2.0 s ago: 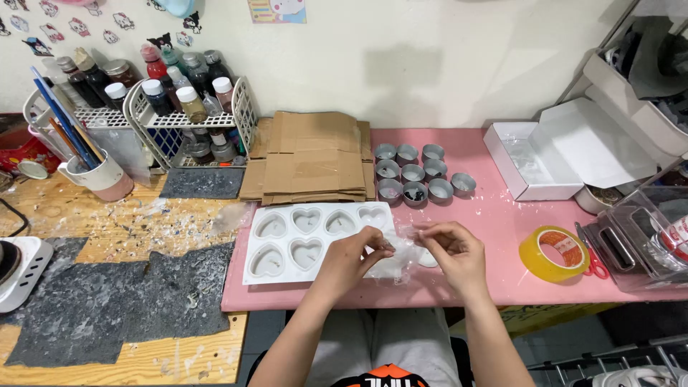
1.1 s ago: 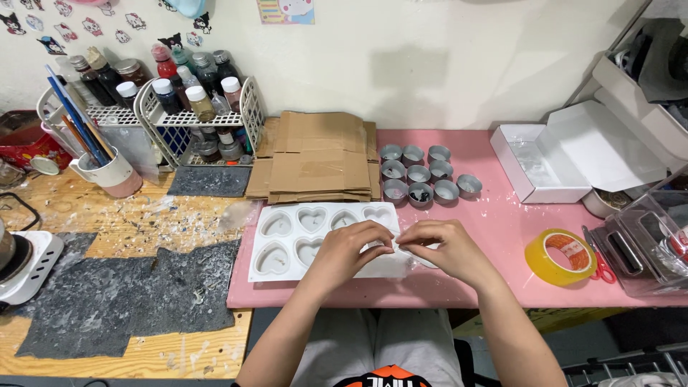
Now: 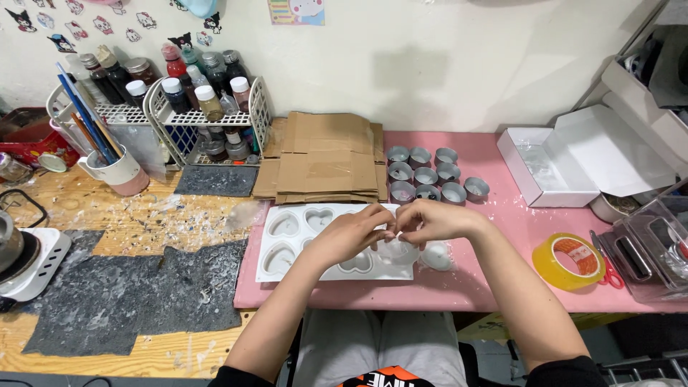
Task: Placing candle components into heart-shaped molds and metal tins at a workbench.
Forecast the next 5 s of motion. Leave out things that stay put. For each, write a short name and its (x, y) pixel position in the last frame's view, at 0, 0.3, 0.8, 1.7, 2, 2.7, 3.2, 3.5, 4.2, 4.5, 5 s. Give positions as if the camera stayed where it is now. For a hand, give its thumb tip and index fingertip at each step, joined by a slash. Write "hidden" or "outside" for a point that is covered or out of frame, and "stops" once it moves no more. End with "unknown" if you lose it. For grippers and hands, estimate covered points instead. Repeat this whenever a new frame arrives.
small clear plastic bag: (396, 249) (394, 247) (396, 245) (399, 242) (395, 241) (392, 240) (382, 230) (378, 225) stops
white heart-shaped candle: (399, 253) (399, 253) (399, 253) (399, 253) (399, 253) (399, 253) (399, 253) (405, 249) (386, 193) (372, 200) (371, 207)
left hand: (390, 237)/(389, 229) (394, 236)/(391, 226) (394, 257)/(396, 223) (383, 232)/(393, 233) (389, 231)/(385, 222) (385, 239)/(381, 229) (373, 227)/(364, 219) (368, 222)/(359, 214) (368, 229)/(363, 221) stops
right hand: (405, 239)/(395, 241) (405, 233)/(395, 239) (412, 226)/(401, 227) (403, 224)/(398, 223) (400, 223)/(396, 220) (406, 224)/(391, 227) (415, 208)/(413, 195) (411, 253)/(408, 234) (413, 191)/(414, 183) (400, 198)/(402, 192) (390, 205)/(388, 195)

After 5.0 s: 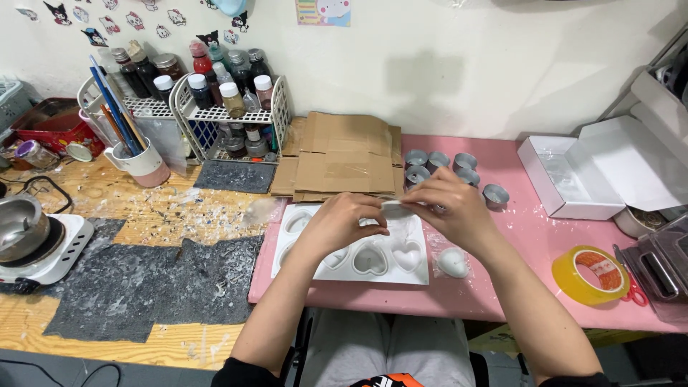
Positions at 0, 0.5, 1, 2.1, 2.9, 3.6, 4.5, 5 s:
small clear plastic bag: (396, 226) (393, 225) (395, 227) (395, 238) (397, 241) (397, 243) (408, 209) (425, 202)
white heart-shaped candle: (396, 210) (391, 215) (393, 218) (396, 231) (398, 239) (400, 243) (408, 214) (427, 206)
left hand: (383, 234)/(380, 226) (382, 232)/(381, 225) (383, 234)/(383, 226) (377, 243)/(376, 235) (378, 252)/(377, 245) (377, 245)/(376, 239) (391, 197)/(395, 191) (407, 184)/(412, 176)
right hand: (408, 209)/(406, 199) (395, 212)/(390, 204) (395, 212)/(390, 205) (391, 227)/(390, 221) (400, 257)/(386, 230) (392, 242)/(390, 233) (429, 201)/(431, 174) (444, 187)/(438, 175)

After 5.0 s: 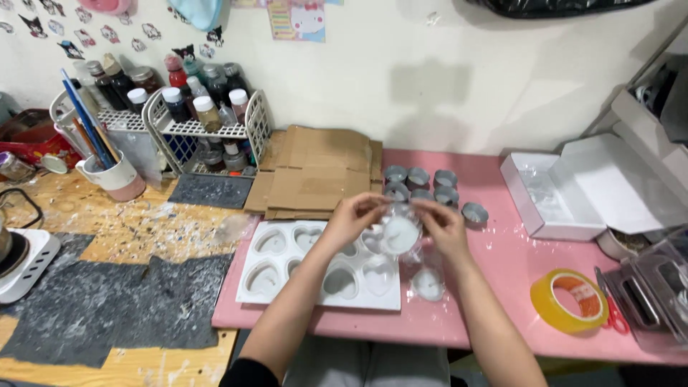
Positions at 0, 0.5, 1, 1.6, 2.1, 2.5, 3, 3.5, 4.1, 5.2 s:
small clear plastic bag: (401, 229) (397, 235) (398, 230) (403, 237) (442, 230) (470, 280) (470, 276) (468, 282) stops
white heart-shaped candle: (401, 234) (397, 241) (397, 237) (403, 242) (441, 234) (473, 286) (470, 280) stops
left hand: (382, 211)/(388, 203) (378, 219)/(391, 214) (391, 221)/(389, 202) (393, 226)/(393, 223) (399, 229)/(405, 219) (431, 299)/(441, 274) (443, 331)/(446, 286) (380, 264)/(385, 242) (342, 303)/(343, 282) (354, 305)/(347, 267)
right hand: (421, 213)/(415, 202) (425, 222)/(413, 215) (415, 228)/(416, 208) (416, 225)/(413, 217) (459, 233)/(460, 225) (484, 275)/(491, 264) (458, 290)/(466, 263) (471, 287)/(479, 269) (372, 312)/(365, 310) (367, 302)/(366, 295)

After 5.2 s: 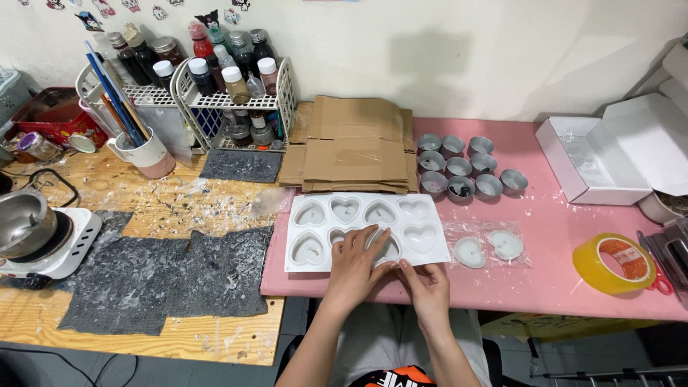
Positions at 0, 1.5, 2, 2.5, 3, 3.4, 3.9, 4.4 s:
left hand: (395, 267)/(387, 230) (402, 277)/(392, 252) (400, 281)/(392, 246) (393, 239)/(370, 208) (394, 234)/(363, 202) (393, 233)/(362, 204) (356, 235)/(336, 212) (347, 236)/(330, 216)
right hand: (405, 264)/(403, 258) (414, 277)/(412, 252) (396, 217)/(395, 201) (382, 208)/(391, 203) (384, 203)/(386, 193) (384, 206)/(383, 191) (378, 214)/(380, 196) (372, 218)/(368, 197)

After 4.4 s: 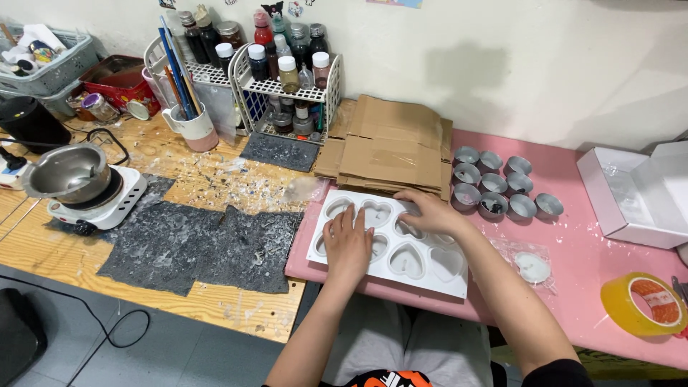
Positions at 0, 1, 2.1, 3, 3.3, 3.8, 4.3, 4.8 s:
white heart-shaped candle: (376, 215) (376, 215) (376, 215) (379, 217) (381, 214) (403, 200) (445, 229) (463, 235)
left hand: (372, 232)/(359, 210) (380, 227)/(363, 194) (379, 232)/(371, 201) (380, 233)/(367, 202) (381, 232)/(367, 204) (386, 219)/(381, 203) (424, 229)/(427, 219) (401, 246)/(403, 226)
right hand: (399, 219)/(397, 199) (371, 202)/(377, 203) (374, 201)/(378, 191) (374, 218)/(375, 207) (385, 212)/(387, 205) (415, 195)/(413, 190) (462, 221)/(458, 216) (483, 240)/(490, 226)

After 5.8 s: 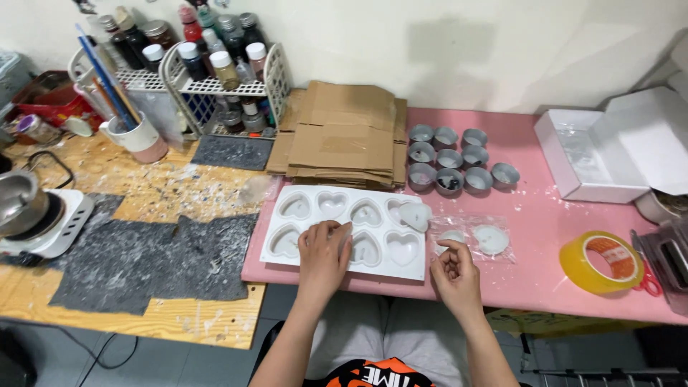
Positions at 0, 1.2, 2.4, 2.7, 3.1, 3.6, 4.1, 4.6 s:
small clear plastic bag: hidden hidden (582, 136) (484, 174) (418, 224) (409, 219) (392, 238) (390, 222)
left hand: (349, 244)/(347, 225) (444, 280)/(450, 263) (441, 278)/(443, 268) (435, 246)/(423, 211) (407, 225)/(410, 215) (408, 229)/(411, 196) (388, 222)/(397, 181) (388, 212)/(383, 207)
right hand: (434, 260)/(440, 244) (574, 180)/(589, 168) (593, 142)/(595, 138) (507, 184)/(504, 176) (444, 224)/(440, 217) (432, 221)/(432, 217) (410, 229)/(409, 226) (414, 209)/(413, 198)

